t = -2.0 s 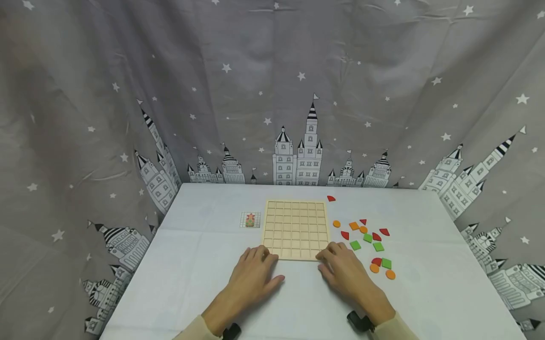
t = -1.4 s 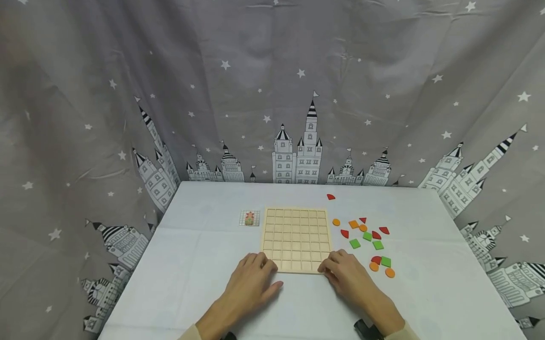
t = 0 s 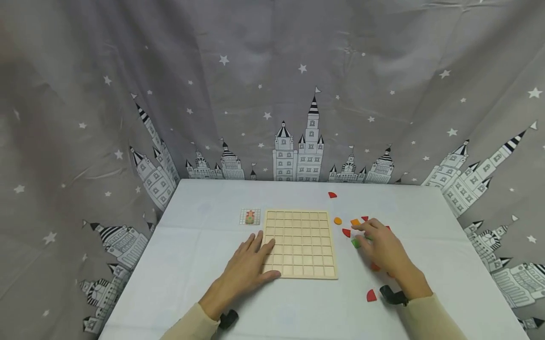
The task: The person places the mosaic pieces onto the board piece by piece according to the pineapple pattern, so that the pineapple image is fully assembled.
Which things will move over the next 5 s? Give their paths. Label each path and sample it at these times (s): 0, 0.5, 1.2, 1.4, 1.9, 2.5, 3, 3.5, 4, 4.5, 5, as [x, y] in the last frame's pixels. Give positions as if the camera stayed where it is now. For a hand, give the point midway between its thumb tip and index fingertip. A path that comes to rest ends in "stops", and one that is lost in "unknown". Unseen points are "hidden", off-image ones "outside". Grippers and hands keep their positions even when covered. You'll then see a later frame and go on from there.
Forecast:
red triangle tile: [364, 218] [364, 218] [365, 216] [360, 214] [337, 214] [303, 221] [296, 223] stops
right hand: [344, 234] [355, 218] [353, 218] [349, 215] [327, 213] [294, 218] [287, 221] [286, 227] [291, 227] [318, 219] [339, 221]

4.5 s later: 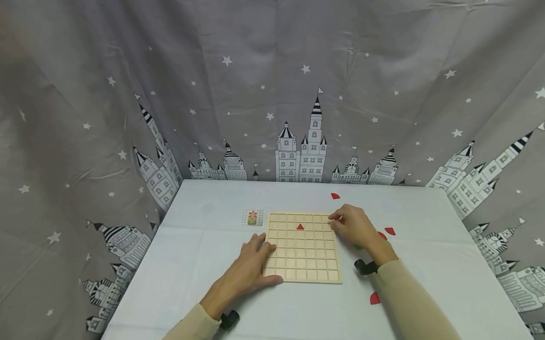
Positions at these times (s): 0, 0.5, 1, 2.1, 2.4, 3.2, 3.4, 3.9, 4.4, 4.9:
orange square tile: [358, 224] [358, 224] [360, 224] [356, 221] [350, 218] [319, 225] [311, 228] [302, 232] stops
right hand: [321, 220] [341, 222] [345, 225] [342, 222] [336, 218] [306, 225] [299, 225] [290, 229] stops

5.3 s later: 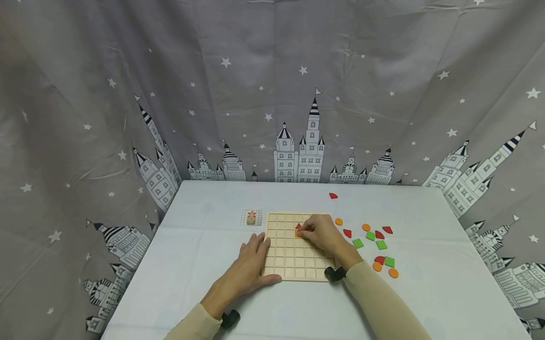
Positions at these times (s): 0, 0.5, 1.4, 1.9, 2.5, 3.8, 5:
red quarter-circle tile: [347, 233] [347, 233] [347, 231] [347, 231] [346, 228] [311, 235] [306, 234]
right hand: [287, 234] [291, 234] [331, 231] [332, 233] [331, 230] [299, 236] [295, 234]

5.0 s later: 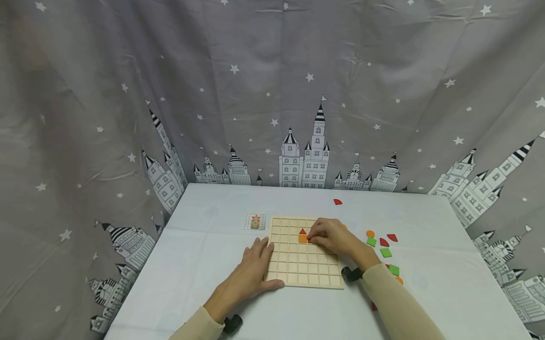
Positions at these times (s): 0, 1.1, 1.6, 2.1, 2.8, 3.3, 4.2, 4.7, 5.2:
red quarter-circle tile: [338, 202] [336, 201] [335, 209] [334, 210] [322, 218] [299, 235] [292, 238] stops
right hand: [299, 239] [322, 208] [321, 210] [321, 210] [307, 222] [288, 237] [282, 241] stops

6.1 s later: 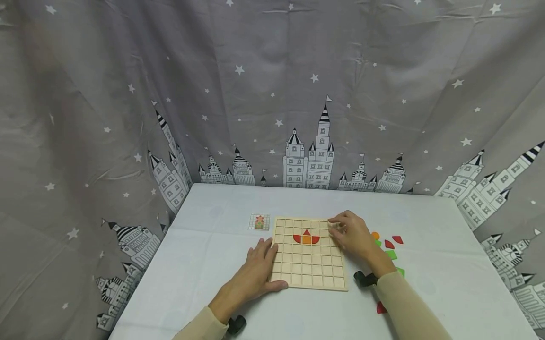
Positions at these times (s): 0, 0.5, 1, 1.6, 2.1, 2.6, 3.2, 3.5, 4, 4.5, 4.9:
orange round tile: [347, 229] [348, 229] [347, 228] [339, 227] [305, 239] [307, 242] [305, 247] stops
right hand: [319, 225] [332, 225] [333, 228] [325, 227] [294, 239] [292, 242] [295, 250] [295, 251] [295, 251] [305, 245] [341, 235]

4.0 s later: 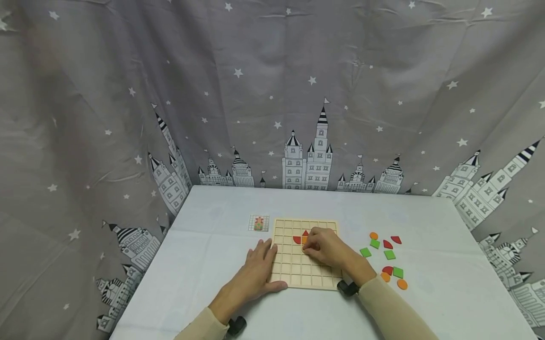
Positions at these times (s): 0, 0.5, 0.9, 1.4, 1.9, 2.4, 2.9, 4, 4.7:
red quarter-circle tile: [396, 239] [396, 239] [396, 239] [396, 239] [395, 239] [386, 232] [352, 238] [315, 247] [315, 249]
right hand: [294, 251] [305, 245] [340, 236] [376, 239] [380, 240] [370, 235] [341, 236] [302, 246] [304, 255]

